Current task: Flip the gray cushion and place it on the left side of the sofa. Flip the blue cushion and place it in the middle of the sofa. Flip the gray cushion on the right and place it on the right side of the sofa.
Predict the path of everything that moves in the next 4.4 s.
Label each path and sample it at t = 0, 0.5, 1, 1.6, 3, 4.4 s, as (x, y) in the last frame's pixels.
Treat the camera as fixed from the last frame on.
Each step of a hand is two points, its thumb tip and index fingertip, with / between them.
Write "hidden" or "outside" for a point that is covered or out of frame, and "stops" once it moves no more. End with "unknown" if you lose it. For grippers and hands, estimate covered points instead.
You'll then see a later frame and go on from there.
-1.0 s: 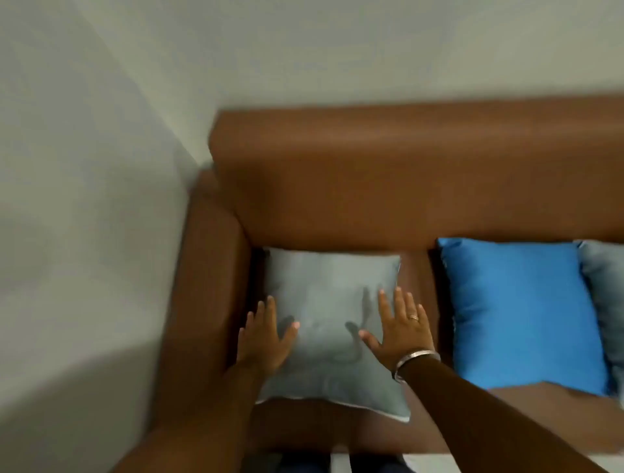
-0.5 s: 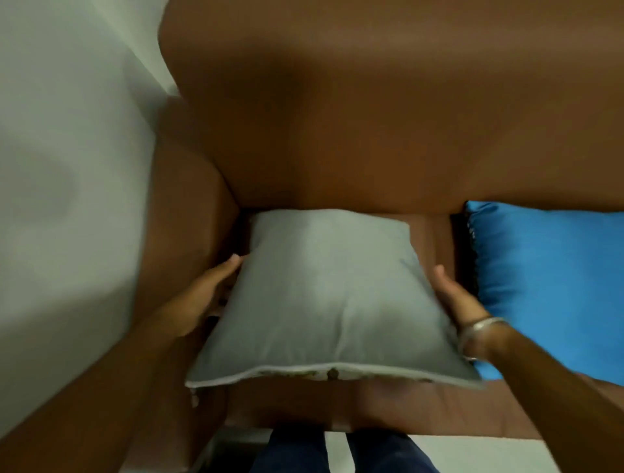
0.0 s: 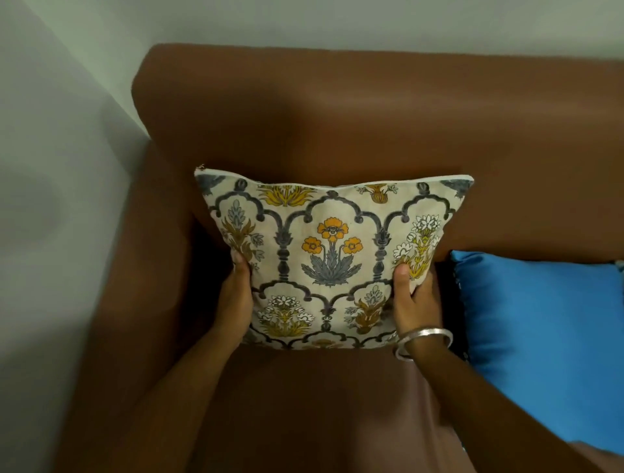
cream floral cushion with gray back: (330, 263) (328, 263) (325, 267) outside stops
blue cushion with fan pattern: (551, 346) (551, 346) (551, 346) (535, 349) (542, 283) (588, 288)
left hand: (237, 251)/(261, 253) (300, 304)/(270, 257) (269, 237)/(255, 184) (491, 349)/(450, 315) (527, 313)/(554, 270) outside
right hand: (403, 263)/(406, 257) (341, 317)/(348, 274) (390, 229)/(414, 183) (610, 359)/outside (552, 323)/(545, 291) outside

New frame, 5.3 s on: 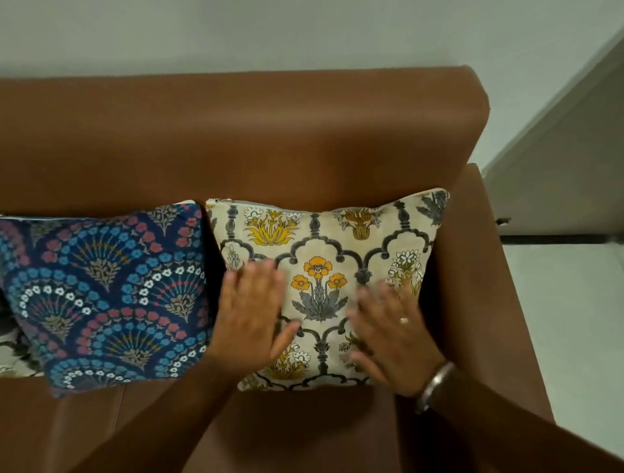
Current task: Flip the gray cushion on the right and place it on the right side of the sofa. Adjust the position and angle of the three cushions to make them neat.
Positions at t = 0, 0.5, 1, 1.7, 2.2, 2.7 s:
blue cushion with fan pattern: (109, 297) (109, 297) (109, 297) (109, 297) (85, 284) (100, 267)
cream floral cushion with gray back: (327, 293) (326, 295) (337, 262) (368, 260) stops
left hand: (298, 321)/(275, 266) (266, 245)/(258, 206) (210, 279)/(269, 276) (43, 308)/(64, 307) outside/(66, 313) (6, 303)/(93, 307)
right hand: (346, 348)/(347, 300) (377, 244)/(394, 194) (401, 243)/(408, 213) (173, 314)/(212, 273) (89, 274)/(137, 241) (93, 242)/(115, 208)

